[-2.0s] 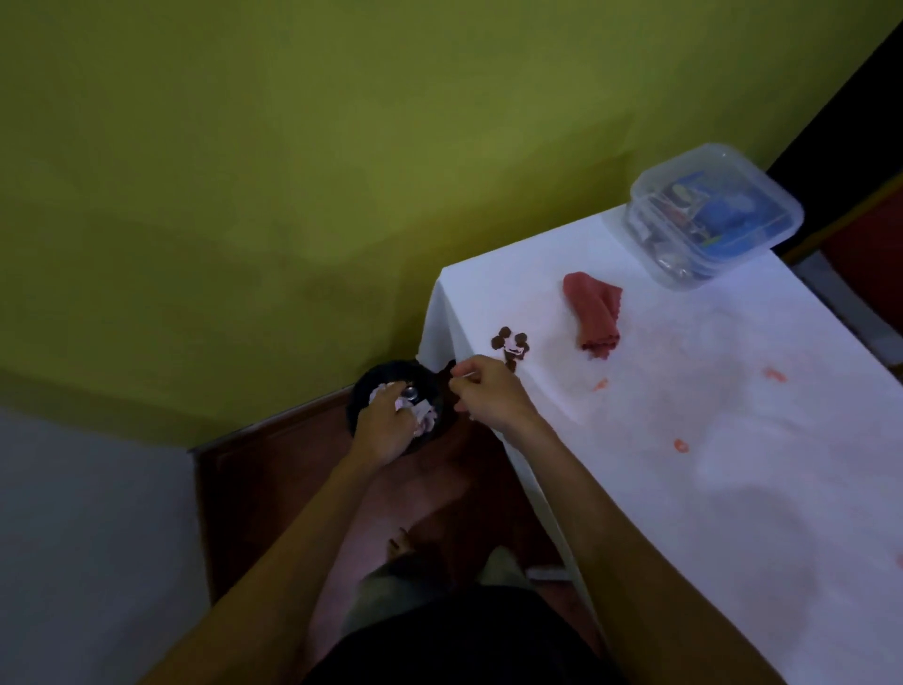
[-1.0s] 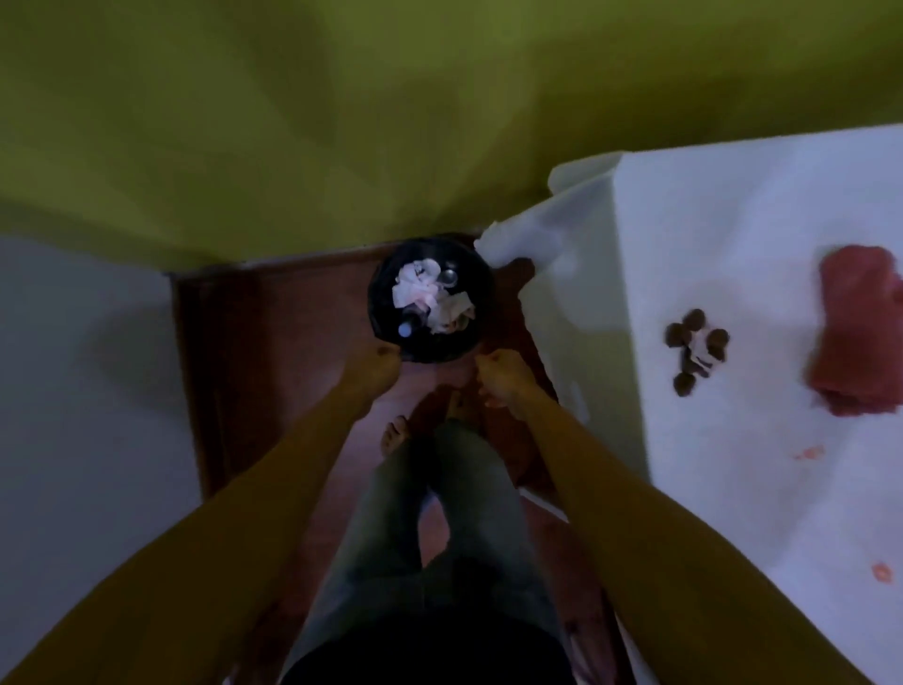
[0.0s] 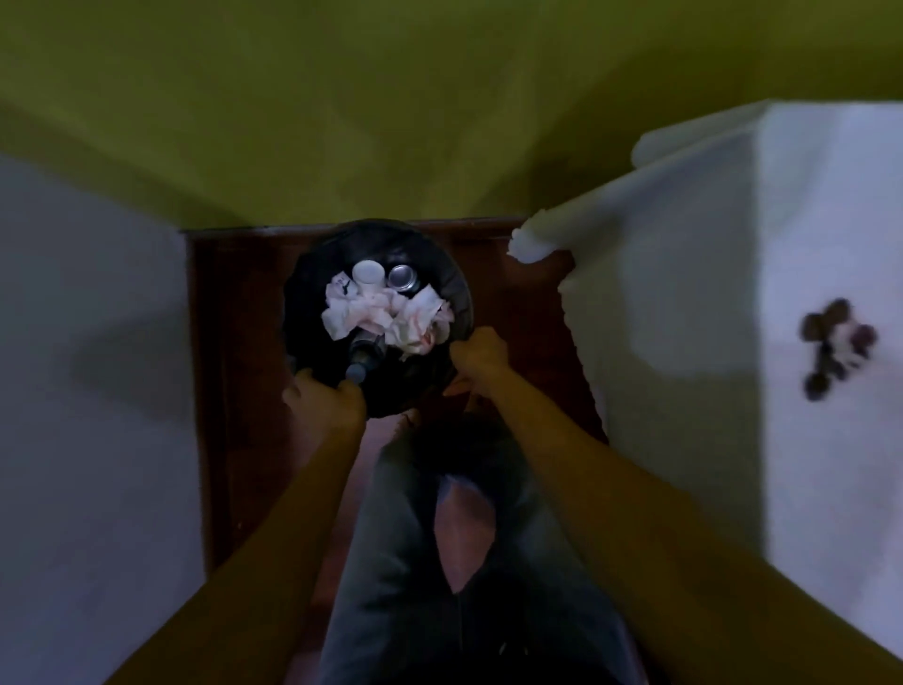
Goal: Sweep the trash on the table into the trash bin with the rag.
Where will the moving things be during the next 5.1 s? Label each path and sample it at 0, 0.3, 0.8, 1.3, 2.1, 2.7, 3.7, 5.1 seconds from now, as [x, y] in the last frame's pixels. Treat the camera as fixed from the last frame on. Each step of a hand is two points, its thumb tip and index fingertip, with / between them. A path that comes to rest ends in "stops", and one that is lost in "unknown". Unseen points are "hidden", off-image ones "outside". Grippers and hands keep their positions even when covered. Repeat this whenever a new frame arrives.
black trash bin: [378, 316] [382, 328] [481, 365] [595, 351] [648, 343] [658, 350] [564, 335] [462, 286]
left hand: [347, 388]/[321, 384] [306, 410]/[213, 371] [375, 436]/[309, 296] [463, 378]/[430, 242] [544, 380]/[561, 246] [567, 376]/[576, 256] [443, 361]/[451, 254] [387, 284]/[388, 225]
right hand: [452, 342]/[455, 353] [475, 385]/[480, 388] [603, 444]/[627, 373] [731, 428]/[820, 364] outside outside outside [530, 319]/[574, 274]

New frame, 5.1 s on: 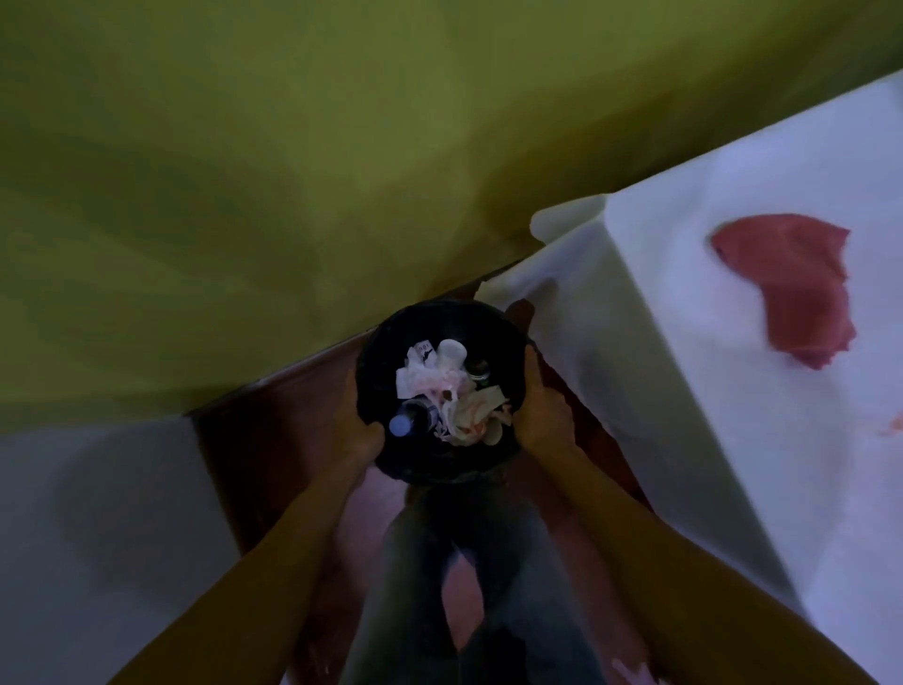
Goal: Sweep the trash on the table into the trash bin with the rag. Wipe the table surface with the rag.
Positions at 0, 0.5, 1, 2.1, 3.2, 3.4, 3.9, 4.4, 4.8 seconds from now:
black trash bin: [443, 391] [436, 362] [440, 356] [469, 374] stops
red rag: [794, 280] hidden hidden [763, 265] [719, 303] [764, 328] [783, 390] [787, 422] [797, 411]
left hand: [379, 419]/[362, 368] [392, 386]/[376, 364] [401, 393]/[391, 362] [829, 343]/[869, 335] [843, 282]/[831, 274] outside outside [849, 357]/[899, 320] [839, 335]/[859, 284]
right hand: [511, 397]/[531, 345] [490, 376]/[485, 367] [495, 385]/[486, 363] outside outside outside outside [896, 446]/outside outside

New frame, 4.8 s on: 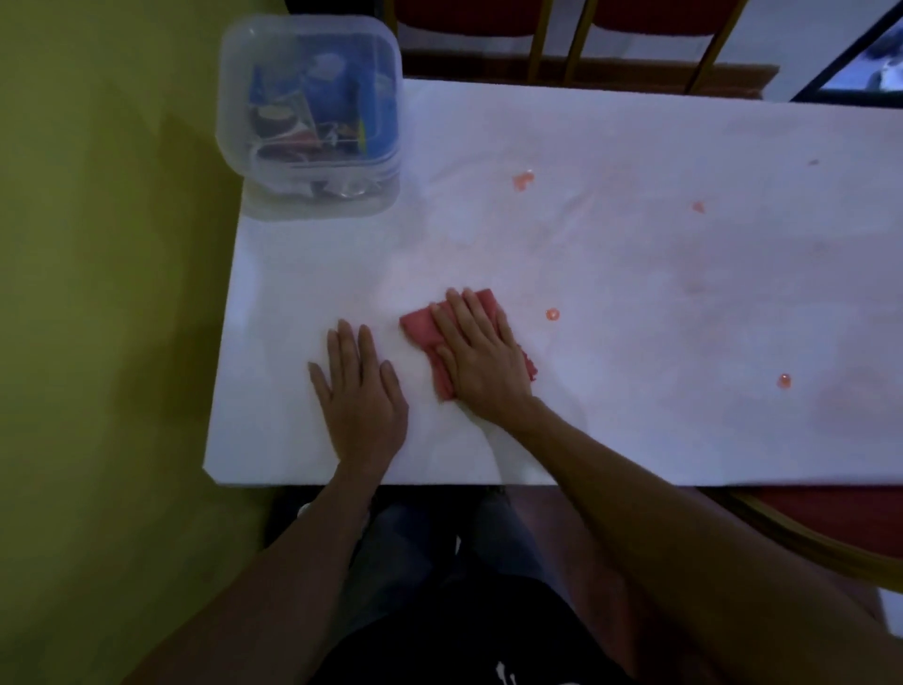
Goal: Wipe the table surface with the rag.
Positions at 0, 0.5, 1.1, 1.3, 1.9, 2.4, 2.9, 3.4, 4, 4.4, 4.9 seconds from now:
red rag: [463, 342] [462, 399] [512, 342] [576, 324] [596, 193] [524, 153] [483, 121] [591, 173] [704, 198] [632, 308] [533, 396]
left hand: [382, 366]/[357, 332] [381, 367]/[353, 333] [425, 330]/[398, 299] [431, 305]/[400, 274] [451, 236]/[417, 218] [450, 238]/[415, 212] [452, 237]/[414, 212] [445, 238]/[418, 213] [591, 303]/[575, 269] [580, 311]/[565, 282] [472, 418]/[445, 389]
right hand: [442, 347]/[443, 310] [422, 413]/[439, 363] [478, 356]/[488, 307] [576, 340]/[574, 306] [595, 199]/[605, 174] [526, 155]/[511, 132] [485, 115]/[470, 94] [590, 180]/[577, 146] [706, 206]/[709, 173] [629, 329]/[623, 287] [516, 434]/[512, 383]

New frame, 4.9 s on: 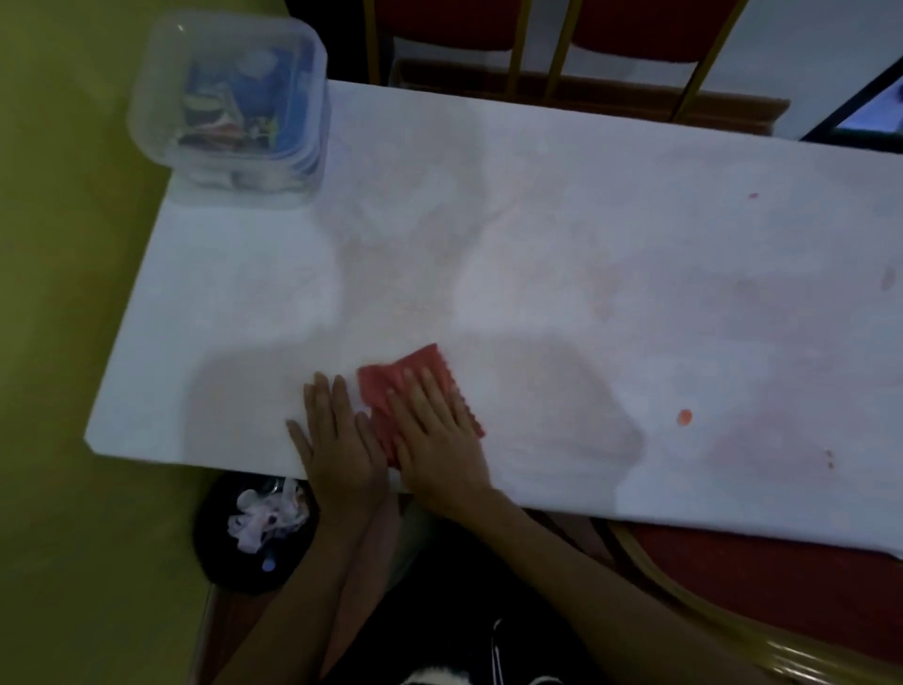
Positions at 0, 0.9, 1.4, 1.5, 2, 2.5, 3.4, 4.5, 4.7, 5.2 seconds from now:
red rag: [415, 401] [659, 402] [753, 404] [801, 409] outside outside [900, 279] [739, 205] [767, 187] [717, 206]
left hand: [352, 416]/[330, 385] [453, 427]/[449, 396] [591, 425]/[582, 389] [611, 428]/[596, 392] [744, 414]/[717, 371] [775, 370]/[754, 330] [783, 291]/[763, 256] [676, 237]/[646, 211] stops
right hand: [389, 437]/[395, 386] [638, 424]/[678, 403] [728, 425]/[778, 395] [766, 429]/[825, 403] [878, 445]/outside [897, 401]/outside [886, 261]/outside [715, 206]/[719, 170] [756, 192]/[753, 158] [692, 232]/[696, 177]

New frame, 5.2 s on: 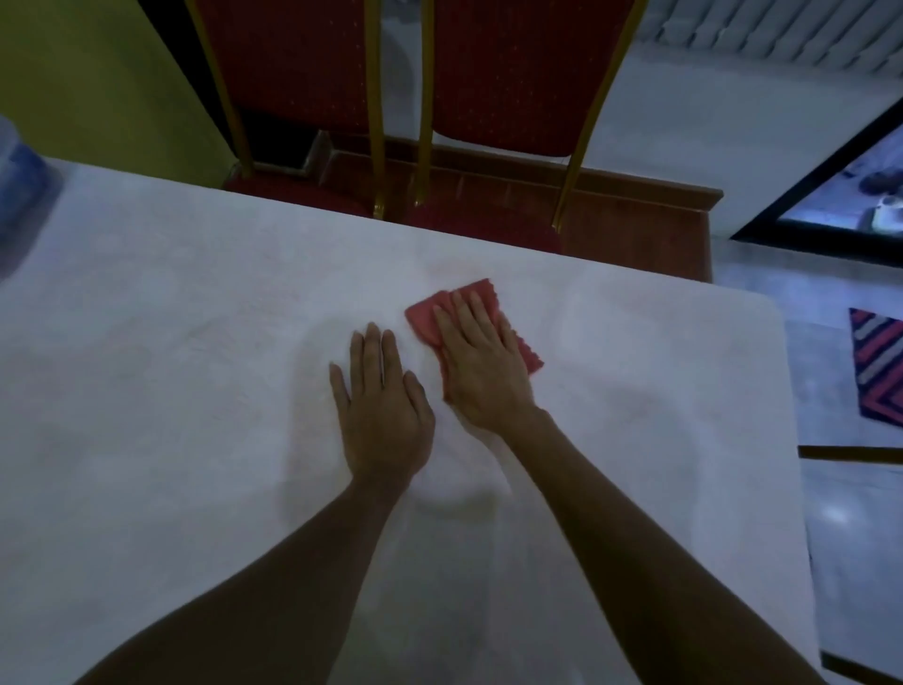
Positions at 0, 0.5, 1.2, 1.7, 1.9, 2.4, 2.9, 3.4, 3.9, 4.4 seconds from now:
red rag: [470, 336] [559, 380] [728, 401] [762, 329] [718, 464] [725, 528] outside outside outside outside
left hand: [408, 373]/[381, 338] [406, 376]/[381, 337] [562, 501]/[539, 447] [562, 495]/[540, 444] [562, 497]/[542, 444] [569, 520]/[553, 459] outside/[571, 624] outside/[546, 615] [375, 618]/[377, 551] [371, 618]/[371, 552]
right hand: [441, 364]/[442, 301] [535, 388]/[567, 345] [696, 395]/[720, 362] [766, 325]/[785, 304] [703, 456]/[721, 419] [697, 516]/[735, 488] outside outside outside [435, 677]/[446, 628]

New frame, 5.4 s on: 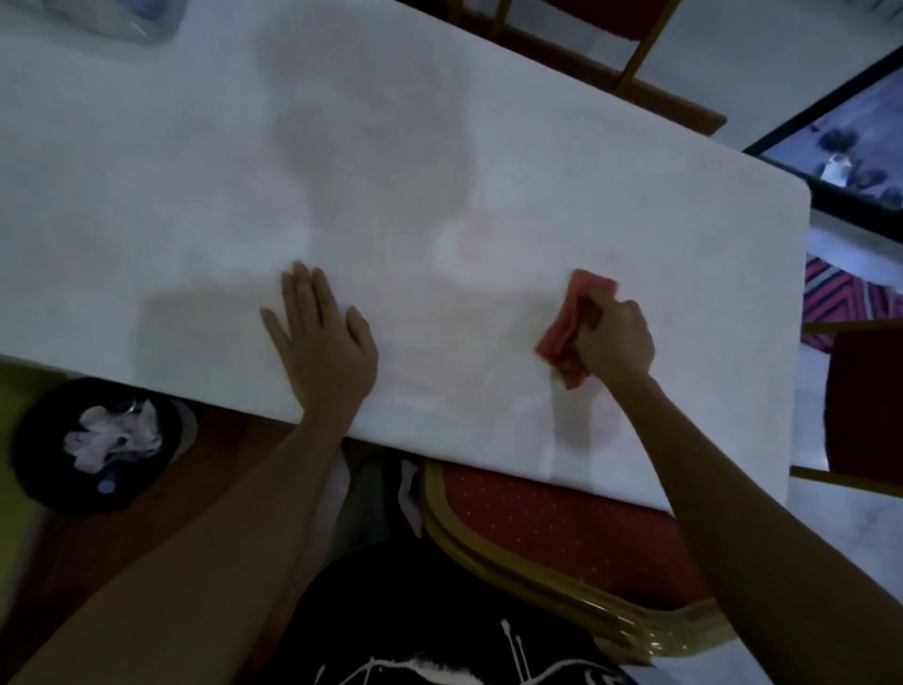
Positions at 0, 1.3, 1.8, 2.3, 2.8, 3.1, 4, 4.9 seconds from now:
red rag: [574, 326] [507, 169] [310, 288] [281, 219] [335, 141] [234, 203] outside [131, 155]
left hand: [343, 310]/[304, 276] [327, 302]/[309, 261] [225, 217]/[205, 178] [212, 222]/[192, 180] [178, 190]/[159, 157] [131, 165]/[109, 131] [138, 171]/[114, 126] [63, 199]/[35, 166]
right hand: [585, 320]/[580, 299] [498, 181]/[506, 151] [324, 314]/[282, 276] [275, 261]/[249, 199] [338, 178]/[358, 122] [267, 231]/[230, 183] outside [160, 171]/[119, 137]

